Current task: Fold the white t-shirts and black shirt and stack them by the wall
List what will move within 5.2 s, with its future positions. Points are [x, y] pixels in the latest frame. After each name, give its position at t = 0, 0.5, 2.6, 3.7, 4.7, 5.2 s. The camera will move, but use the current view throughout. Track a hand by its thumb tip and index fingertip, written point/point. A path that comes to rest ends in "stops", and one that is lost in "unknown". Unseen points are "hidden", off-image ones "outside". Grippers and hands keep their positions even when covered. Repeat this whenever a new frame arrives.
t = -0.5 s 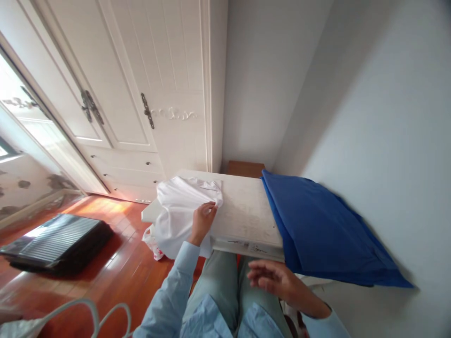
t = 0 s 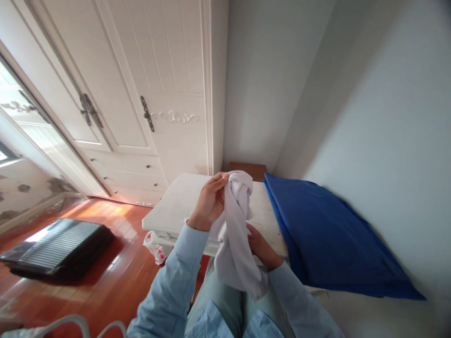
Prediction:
white t-shirt with CHINA print: [236, 230] [226, 205] [218, 239] [228, 227] [222, 227] [222, 227]
left hand: [228, 177]/[224, 181] [194, 160]/[199, 165] [178, 173]/[176, 172] [219, 186]/[218, 180] [240, 196]/[239, 188] [248, 209]/[245, 197]

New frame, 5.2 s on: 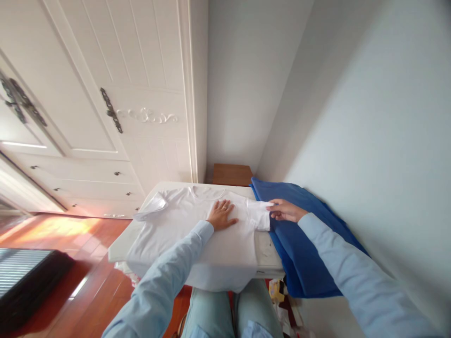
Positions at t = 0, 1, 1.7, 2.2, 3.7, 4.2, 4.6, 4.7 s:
white t-shirt with CHINA print: [210, 239] [200, 240] [206, 240] [198, 239] [211, 235] stops
left hand: [238, 220]/[234, 205] [230, 209]/[230, 199] [196, 202]/[196, 194] [155, 194]/[154, 199] [193, 200]/[191, 191] [192, 200]/[191, 190] [194, 198]/[193, 189] [197, 192]/[194, 185]
right hand: [264, 209]/[267, 205] [235, 217]/[231, 214] [235, 216]/[235, 206] [235, 216]/[234, 206] [229, 199]/[231, 191] [231, 197]/[233, 189] [230, 195]/[231, 188] [227, 194]/[227, 188]

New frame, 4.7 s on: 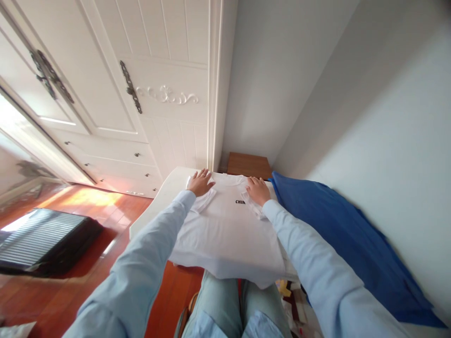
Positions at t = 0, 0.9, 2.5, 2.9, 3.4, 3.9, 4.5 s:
white t-shirt with CHINA print: [225, 225] [224, 225] [235, 215] [234, 209] [233, 215] [228, 218] [226, 219]
left hand: [214, 182]/[212, 174] [179, 261]/[168, 249] [185, 186]/[184, 183] [198, 204]/[190, 193] [183, 196]/[180, 191] [178, 210]/[174, 204] [212, 190]/[207, 183]
right hand: [246, 187]/[246, 181] [262, 296]/[264, 279] [283, 203]/[284, 198] [269, 220]/[268, 208] [280, 215]/[282, 204] [278, 227]/[279, 216] [239, 199]/[240, 190]

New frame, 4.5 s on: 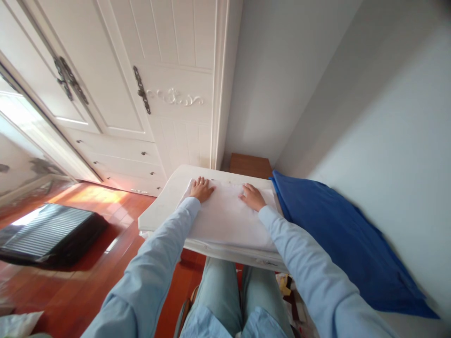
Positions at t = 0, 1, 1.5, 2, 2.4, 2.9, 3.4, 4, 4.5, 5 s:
white t-shirt with CHINA print: [227, 213] [229, 211] [229, 206] [228, 213] [221, 212] [221, 214] [222, 214] [297, 231] [361, 223] [322, 232]
left hand: [215, 185]/[210, 180] [215, 182]/[213, 177] [227, 215]/[223, 203] [215, 215]/[217, 201] [213, 213]/[216, 200] [181, 195]/[175, 188] [179, 200]/[172, 201] [234, 183]/[231, 182] [303, 149]/[299, 150] [290, 170]/[284, 163]
right hand: [240, 195]/[241, 187] [248, 191]/[246, 186] [251, 232]/[248, 218] [262, 240]/[258, 224] [258, 217]/[258, 207] [262, 210]/[267, 205] [262, 204]/[264, 204] [356, 210]/[354, 203] outside [398, 269]/[397, 270]

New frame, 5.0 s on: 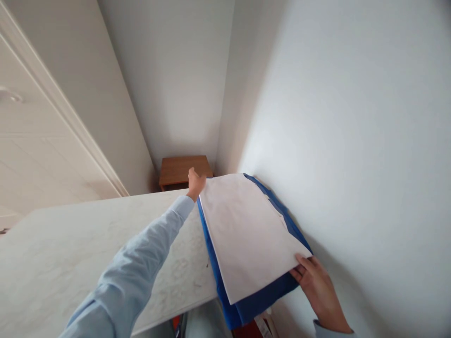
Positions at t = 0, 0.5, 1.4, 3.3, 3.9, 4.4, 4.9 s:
white t-shirt with CHINA print: [247, 233] [247, 244] stops
left hand: [208, 175]/[201, 167] [247, 232]/[242, 212] [245, 230]/[239, 212] outside outside unknown
right hand: [297, 255]/[299, 251] [226, 184]/[227, 172] [231, 182]/[234, 177] outside outside outside outside

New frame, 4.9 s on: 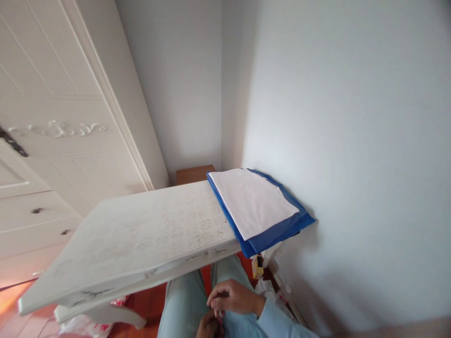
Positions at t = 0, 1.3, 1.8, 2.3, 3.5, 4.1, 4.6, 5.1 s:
white t-shirt with CHINA print: [251, 201] [105, 204] [82, 220] [43, 246] [100, 282] [40, 228] [85, 238] [110, 244]
right hand: [209, 308]/[208, 312] outside unknown

